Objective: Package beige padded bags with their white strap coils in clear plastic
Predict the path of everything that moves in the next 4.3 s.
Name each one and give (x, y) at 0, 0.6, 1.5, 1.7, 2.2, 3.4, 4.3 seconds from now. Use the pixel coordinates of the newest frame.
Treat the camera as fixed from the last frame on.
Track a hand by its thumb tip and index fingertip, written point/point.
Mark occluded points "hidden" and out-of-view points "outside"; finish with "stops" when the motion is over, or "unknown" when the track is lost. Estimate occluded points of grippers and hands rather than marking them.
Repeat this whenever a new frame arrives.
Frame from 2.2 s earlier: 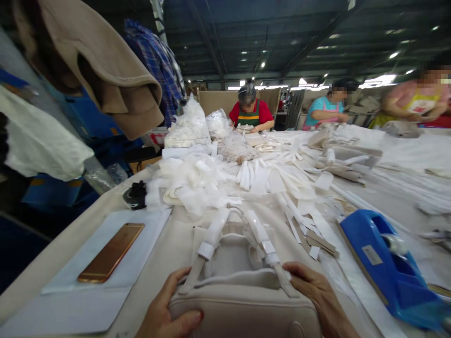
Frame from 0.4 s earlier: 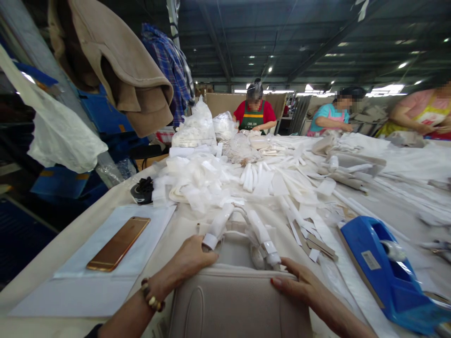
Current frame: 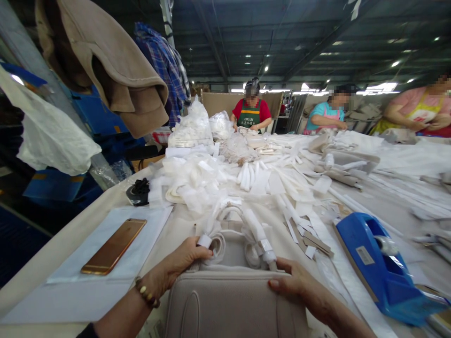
beige padded bag with coiled straps: (236, 299) (235, 294) (232, 291) (233, 296) (237, 292) (234, 263) (225, 268)
left hand: (213, 255)/(217, 249) (193, 277)/(212, 242) (206, 274)/(213, 253) (217, 251)/(209, 253) (211, 243)/(202, 245) (211, 237)/(202, 231) (212, 241)/(205, 231)
right hand: (274, 283)/(258, 272) (272, 276)/(259, 267) (261, 268)/(259, 265) (263, 269)/(261, 265) unknown

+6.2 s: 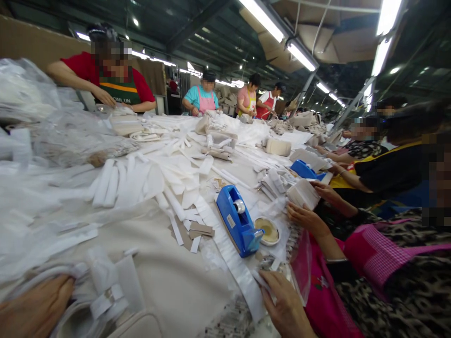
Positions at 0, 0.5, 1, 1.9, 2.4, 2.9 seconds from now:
beige padded bag with coiled straps: hidden hidden outside (126, 326) outside outside
right hand: (268, 290)/(261, 277) (272, 244)/(269, 234) (223, 256)/(224, 266) (205, 205)/(208, 207) (182, 273)/(172, 255) unknown

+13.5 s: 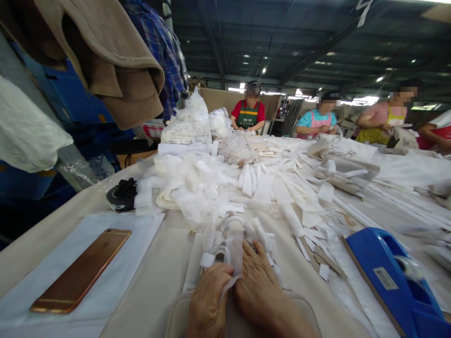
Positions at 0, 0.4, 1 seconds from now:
beige padded bag with coiled straps: (234, 317) (242, 324) (233, 326)
left hand: (224, 284)/(234, 282) (225, 289)/(242, 286) (214, 277)/(228, 271)
right hand: (232, 272)/(227, 254) (236, 267)/(229, 262) (239, 265)/(225, 255)

